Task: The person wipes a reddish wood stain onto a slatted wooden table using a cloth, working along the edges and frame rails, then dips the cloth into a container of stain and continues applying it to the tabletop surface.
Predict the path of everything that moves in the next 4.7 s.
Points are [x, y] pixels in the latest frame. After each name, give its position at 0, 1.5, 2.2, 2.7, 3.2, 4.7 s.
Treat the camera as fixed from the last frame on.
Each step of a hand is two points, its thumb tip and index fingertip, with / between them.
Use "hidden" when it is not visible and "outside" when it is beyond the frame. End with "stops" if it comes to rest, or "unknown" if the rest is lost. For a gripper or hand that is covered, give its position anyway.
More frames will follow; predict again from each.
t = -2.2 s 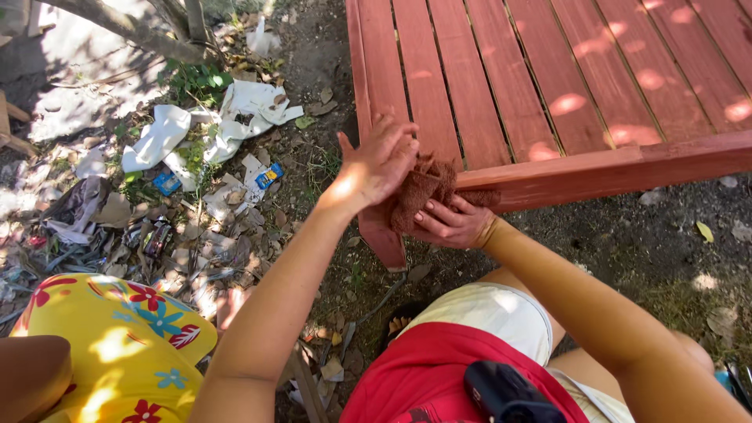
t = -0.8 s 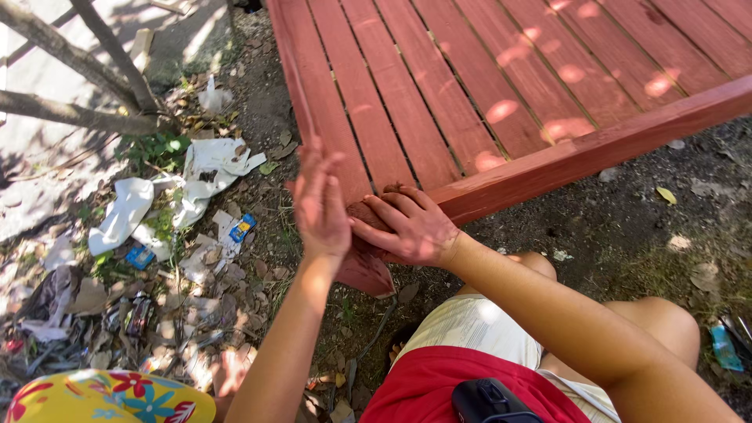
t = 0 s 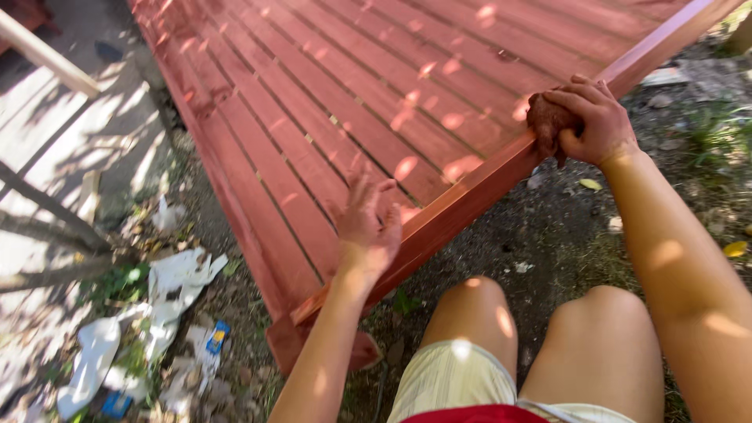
red-brown stained cloth: [550, 121] [669, 71] [502, 199] [403, 269] [340, 317] [581, 141]
left hand: [395, 210]/[392, 189] [537, 153]/[525, 138] [454, 152]/[452, 144] [391, 171]/[396, 165] [360, 194]/[364, 187] [537, 126]/[531, 115]
right hand: [565, 131]/[550, 93] [671, 63]/[702, 61] [481, 206]/[519, 197] [380, 287]/[408, 266] [332, 342]/[342, 306] [590, 121]/[622, 131]

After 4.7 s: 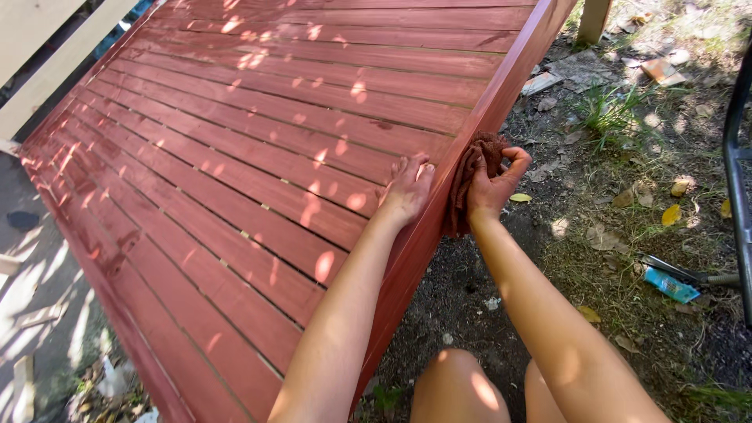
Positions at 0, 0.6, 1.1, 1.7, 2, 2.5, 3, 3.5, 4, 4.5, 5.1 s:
red-brown stained cloth: [476, 168] [520, 109] [484, 136] [388, 269] [314, 339] [197, 407] [343, 314] [446, 152] [438, 197] [340, 341] outside
left hand: [432, 167]/[426, 157] [429, 177]/[418, 163] [434, 160]/[426, 148] [316, 162]/[313, 153] [292, 232]/[291, 217] [212, 295]/[209, 272] [282, 274]/[280, 251] [330, 272]/[322, 257] [290, 280]/[292, 265] [268, 297]/[271, 279] [284, 287]/[286, 267]
right hand: [475, 148]/[506, 148] [527, 86]/[556, 80] [482, 126]/[509, 111] [380, 255]/[391, 227] [307, 345]/[304, 324] [209, 422]/[191, 397] [299, 345]/[291, 319] [459, 123]/[486, 110] [430, 201]/[453, 182] [326, 375]/[347, 343] outside/[308, 422]

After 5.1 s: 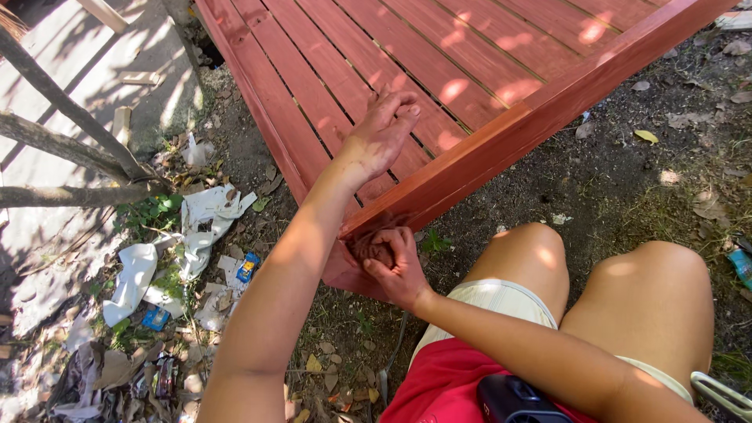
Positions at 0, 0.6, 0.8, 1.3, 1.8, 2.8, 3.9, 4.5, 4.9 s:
red-brown stained cloth: [374, 242] [416, 207] [501, 175] [529, 145] [662, 75] [691, 64] outside outside outside
left hand: [417, 111]/[415, 100] [423, 97]/[419, 89] [458, 96]/[450, 85] [551, 86]/[547, 85] [582, 94]/[588, 94] [639, 81]/[636, 55] outside outside outside
right hand: [367, 263]/[377, 241] [429, 200]/[446, 186] [494, 175]/[523, 167] [520, 128]/[547, 128] [686, 45]/[710, 55] [681, 66]/[725, 53] outside outside outside

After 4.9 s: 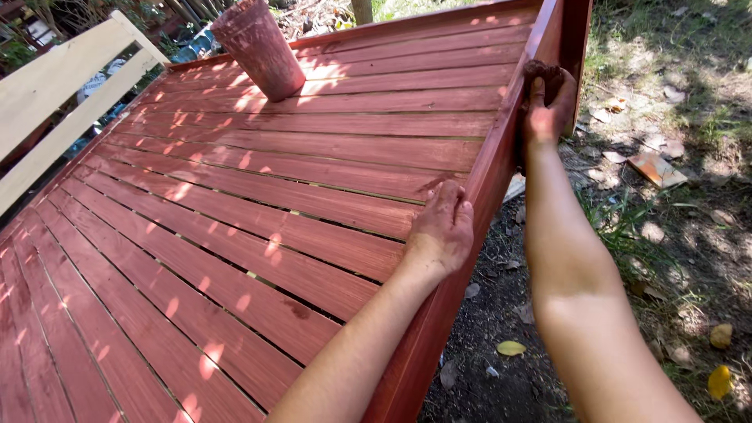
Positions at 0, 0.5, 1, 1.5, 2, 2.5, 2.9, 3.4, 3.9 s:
red-brown stained cloth: [542, 82] [510, 157] [458, 285] [316, 348] [305, 421] outside outside outside outside
left hand: [466, 203]/[459, 197] [449, 190]/[449, 184] [422, 217]/[445, 209] [289, 292]/[375, 279] [247, 369]/[299, 333] [237, 402]/[282, 370] [238, 413]/[256, 387] [294, 349]/[304, 345] outside
right hand: [534, 65]/[556, 54] [492, 170]/[506, 154] [455, 279]/[463, 255] [335, 303]/[338, 242] outside/[295, 381] outside outside outside outside

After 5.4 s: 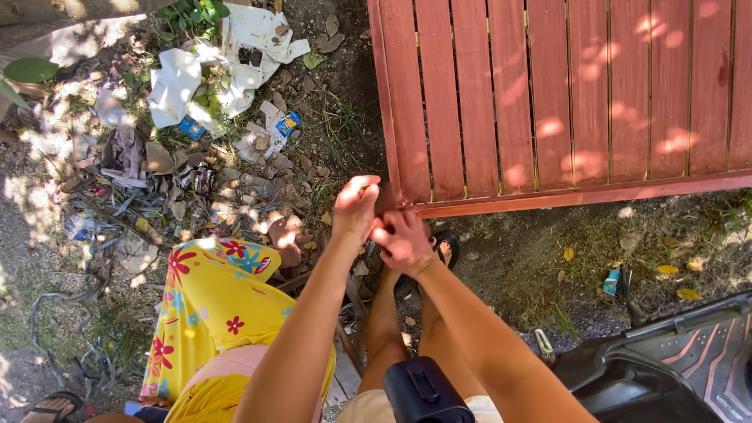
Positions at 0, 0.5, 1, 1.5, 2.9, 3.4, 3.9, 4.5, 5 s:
red-brown stained cloth: [394, 226] [486, 203] [667, 198] [598, 198] [396, 206] [456, 190] [684, 189] outside outside
left hand: [374, 187]/[378, 179] [465, 176]/[469, 169] [496, 185]/[497, 178] [480, 196]/[482, 189] [383, 179]/[388, 172] [424, 109]/[445, 111] [721, 84]/[652, 47] unknown
right hand: [386, 252]/[376, 238] [484, 224]/[482, 209] [656, 210]/[675, 194] [568, 209]/[583, 202] [408, 198]/[408, 183] [519, 166]/[483, 142] outside/[746, 138] outside outside

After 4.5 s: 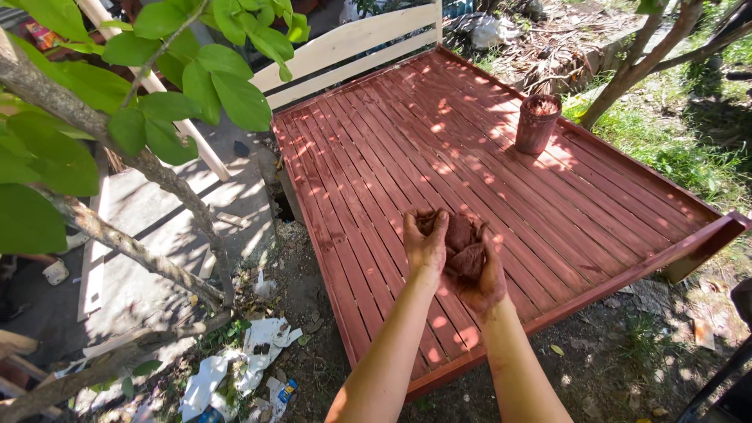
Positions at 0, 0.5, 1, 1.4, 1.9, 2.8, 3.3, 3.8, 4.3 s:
red-brown stained cloth: [459, 246] [461, 242] [408, 271] [452, 286] [518, 263] [572, 197] [568, 172] [542, 147] [538, 152]
left hand: [444, 213]/[430, 217] [435, 224]/[443, 235] [401, 244]/[406, 251] [437, 254]/[446, 263] [504, 236]/[479, 232] [548, 193]/[539, 191] [536, 171]/[529, 167] [530, 170]/[523, 168] [528, 177]/[522, 174]
right hand: [486, 234]/[457, 224] [484, 226]/[481, 224] [421, 258]/[413, 249] [461, 279]/[463, 260] [529, 251]/[537, 229] [587, 194]/[590, 185] [575, 160]/[572, 164] [540, 150]/[537, 138] [539, 156]/[533, 151]

